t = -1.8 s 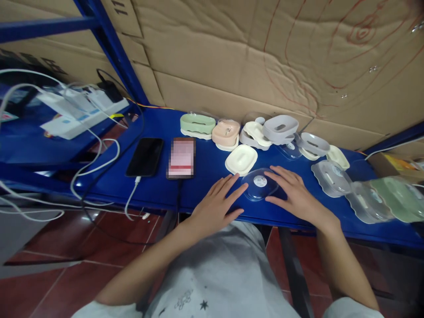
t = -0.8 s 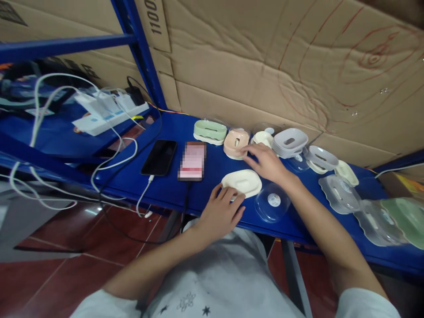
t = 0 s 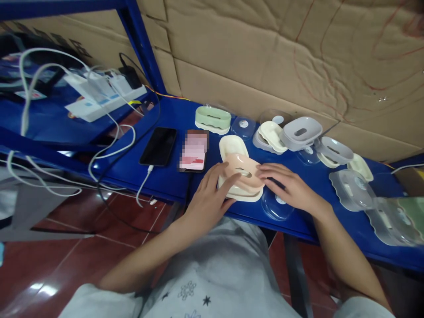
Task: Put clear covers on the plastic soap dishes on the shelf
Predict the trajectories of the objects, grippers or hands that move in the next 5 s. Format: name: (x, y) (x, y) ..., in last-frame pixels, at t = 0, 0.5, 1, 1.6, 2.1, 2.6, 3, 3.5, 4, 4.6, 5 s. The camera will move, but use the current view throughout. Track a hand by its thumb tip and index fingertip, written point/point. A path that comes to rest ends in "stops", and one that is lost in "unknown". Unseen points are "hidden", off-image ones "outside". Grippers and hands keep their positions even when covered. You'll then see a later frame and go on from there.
pink soap dish tray: (243, 173) (243, 180) (247, 183) (253, 190) (249, 193) (252, 193) (251, 192) (171, 109) (184, 113) stops
green soap dish tray: (213, 117) (213, 117) (213, 117) (213, 117) (213, 117) (213, 117) (213, 117) (213, 117) (213, 117) (221, 117) (223, 115)
cream soap dish base: (233, 148) (233, 148) (233, 148) (233, 148) (233, 148) (233, 148) (233, 148) (233, 148) (233, 148) (235, 151) (250, 160)
clear cover with sticker: (278, 203) (278, 203) (285, 196) (299, 192) (252, 192) (258, 191) (256, 189) (169, 101) (182, 107) stops
left hand: (231, 196)/(239, 177) (236, 198)/(241, 189) (235, 199)/(244, 193) (240, 204)/(250, 192) (243, 209)/(249, 180) (244, 210)/(250, 180) (244, 209)/(249, 179) (176, 123)/(153, 94) (188, 125)/(174, 104) (218, 134)/(220, 130) (219, 129)/(225, 121)
right hand: (264, 187)/(254, 179) (262, 197)/(253, 190) (287, 216)/(284, 186) (298, 206)/(299, 185) (252, 214)/(253, 190) (256, 211)/(256, 190) (257, 212)/(255, 191) (257, 207)/(254, 185) (257, 206)/(252, 190) (236, 187)/(230, 168) (253, 180)/(249, 170)

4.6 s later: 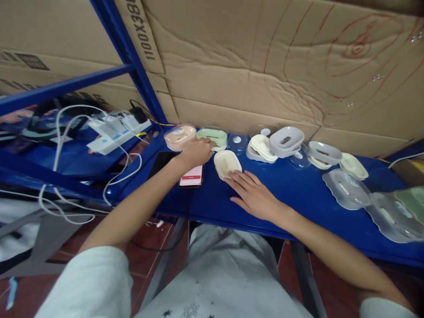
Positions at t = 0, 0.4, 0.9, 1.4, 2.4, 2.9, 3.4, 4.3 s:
green soap dish tray: (213, 137) (215, 135) (239, 152) (244, 172) (241, 174) (243, 174) (241, 183) (238, 182)
cream soap dish base: (227, 164) (243, 171) (241, 179) (244, 186) (240, 185) (241, 186) hidden hidden
clear cover with sticker: hidden hidden hidden (210, 133) (209, 131) (244, 156) (242, 175) (239, 178)
left hand: (213, 151)/(215, 147) (213, 147)/(218, 140) (232, 160)/(234, 156) (237, 186)/(240, 180) (216, 145)/(220, 131) (236, 153)/(240, 146) (234, 194)/(246, 172) (230, 191)/(236, 180)
right hand: (231, 197)/(224, 180) (247, 189)/(244, 181) (255, 190)/(249, 177) (253, 190)/(246, 180) (253, 188)/(245, 180) (255, 184)/(258, 158) (251, 195)/(246, 172) (249, 197)/(240, 180)

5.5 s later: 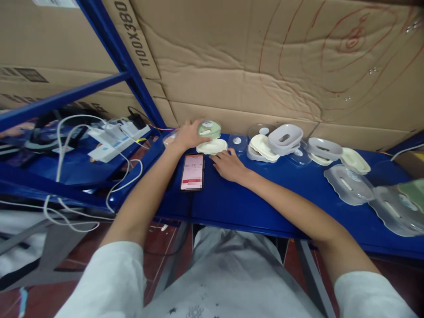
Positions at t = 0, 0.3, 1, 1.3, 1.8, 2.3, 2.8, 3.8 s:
green soap dish tray: (209, 131) (211, 132) (217, 140) (211, 142) stops
gray soap dish tray: (286, 138) (286, 138) (286, 138) (285, 137) (254, 167) (256, 163) (247, 157) (243, 171)
cream soap dish base: (211, 147) (212, 148) (243, 176) (244, 176) (238, 176) (238, 175) (240, 178) (241, 182)
clear cover with sticker: (209, 126) (211, 127) (216, 137) (211, 137) stops
left hand: (211, 140)/(204, 120) (215, 139)/(205, 120) (221, 149)/(209, 129) (228, 178)/(240, 172) (233, 183)/(238, 166) (235, 184)/(248, 153) (234, 152)/(237, 153) (234, 185)/(245, 169)
right hand: (214, 164)/(211, 159) (219, 156)/(217, 154) (269, 165)/(266, 160) (284, 152)/(282, 138) (255, 180)/(248, 169) (254, 183)/(241, 176) (254, 180)/(249, 163) (251, 186)/(243, 177)

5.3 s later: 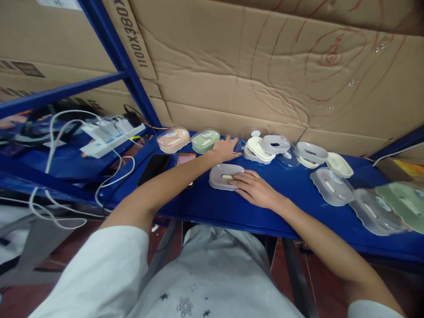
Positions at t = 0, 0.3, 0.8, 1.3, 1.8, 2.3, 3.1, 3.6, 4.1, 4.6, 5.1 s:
gray soap dish tray: (227, 176) (231, 172) (230, 171) (230, 168) (221, 150) (216, 151) stops
gray soap dish tray: (251, 155) (251, 155) (251, 155) (251, 155) (251, 155) (249, 167) (247, 169) (247, 171) stops
cream soap dish base: (259, 148) (259, 148) (259, 148) (259, 148) (256, 149) (264, 162) (247, 181) hidden hidden hidden hidden
clear cover with sticker: (231, 142) (228, 149) (231, 168) (232, 166) (223, 147) (217, 147) stops
clear cover with sticker: (288, 158) (288, 158) (288, 158) (288, 158) (288, 158) (288, 158) (288, 158) (290, 159) (279, 156) (244, 167) (244, 167)
left hand: (241, 155)/(237, 142) (226, 159)/(231, 147) (228, 186)/(236, 159) (232, 180)/(237, 160) (221, 158)/(228, 148) (239, 170)/(242, 168) (239, 183)/(245, 176) (237, 181)/(244, 178) (237, 180)/(243, 177) (239, 180)/(245, 160) (240, 180)/(245, 162)
right hand: (236, 191)/(227, 185) (240, 185)/(240, 161) (242, 182)/(237, 163) (242, 179)/(236, 164) (259, 164)/(257, 155) (270, 170)/(267, 163) (252, 188)/(244, 174) (286, 154)/(290, 138) (275, 156)/(276, 147) (248, 180)/(245, 172) (251, 178)/(244, 167)

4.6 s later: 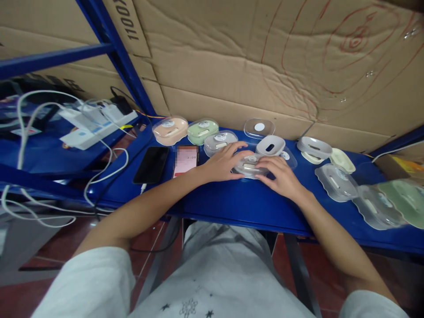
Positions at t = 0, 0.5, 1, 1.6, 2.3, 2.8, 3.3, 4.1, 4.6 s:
gray soap dish tray: (250, 166) (250, 166) (251, 166) (250, 166) (231, 129) (204, 124) stops
gray soap dish tray: (270, 147) (270, 147) (270, 147) (270, 147) (270, 147) (251, 156) (246, 164) (243, 168) (252, 157)
cream soap dish base: (312, 158) (312, 158) (312, 158) (312, 158) (312, 158) (312, 158) (312, 158) (312, 158) (300, 137)
clear cover with sticker: (250, 162) (250, 162) (251, 163) (250, 162) (230, 123) (203, 118) stops
left hand: (244, 176)/(253, 155) (245, 175)/(251, 156) (244, 175)/(252, 158) (242, 173)/(250, 158) (230, 143)/(227, 120) (211, 132)/(203, 107) (241, 177)/(251, 178) (242, 182)/(244, 175) (247, 168)/(253, 159)
right hand: (256, 176)/(252, 167) (258, 173)/(251, 162) (257, 177)/(250, 166) (256, 177)/(248, 168) (267, 160)/(267, 146) (257, 170)/(248, 165) (284, 155)/(278, 145) (288, 150)/(283, 140) (298, 149)/(296, 146)

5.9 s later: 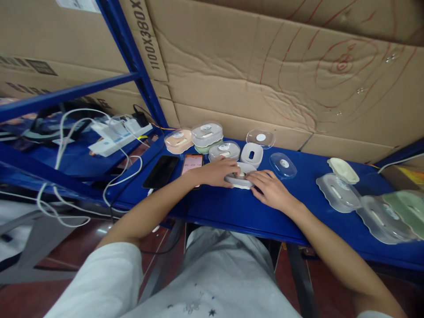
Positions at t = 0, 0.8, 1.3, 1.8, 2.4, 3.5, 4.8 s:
gray soap dish tray: (241, 174) (247, 173) (250, 177) (250, 177) (248, 157) (227, 144) (227, 144)
gray soap dish tray: (252, 155) (252, 155) (252, 155) (252, 155) (252, 155) (252, 155) (247, 181)
cream soap dish base: (241, 185) (249, 183) (249, 188) hidden hidden hidden hidden
cream soap dish base: (344, 170) (344, 170) (344, 170) (344, 170) (344, 170) hidden (264, 167)
clear cover with sticker: (284, 165) (279, 163) (255, 168) (250, 173) (248, 152) (228, 140) (228, 140)
clear cover with sticker: (261, 138) (261, 138) (261, 138) (261, 138) (261, 138) (261, 138) (274, 149)
left hand: (232, 186)/(236, 179) (238, 182)/(242, 180) (241, 187)/(249, 158) (241, 187)/(249, 163) (239, 169)/(242, 143) (240, 173)/(249, 171) (234, 189)/(238, 181)
right hand: (252, 187)/(243, 180) (263, 172)/(261, 166) (270, 178)/(266, 167) (257, 188)/(248, 176) (267, 169)/(261, 157) unknown

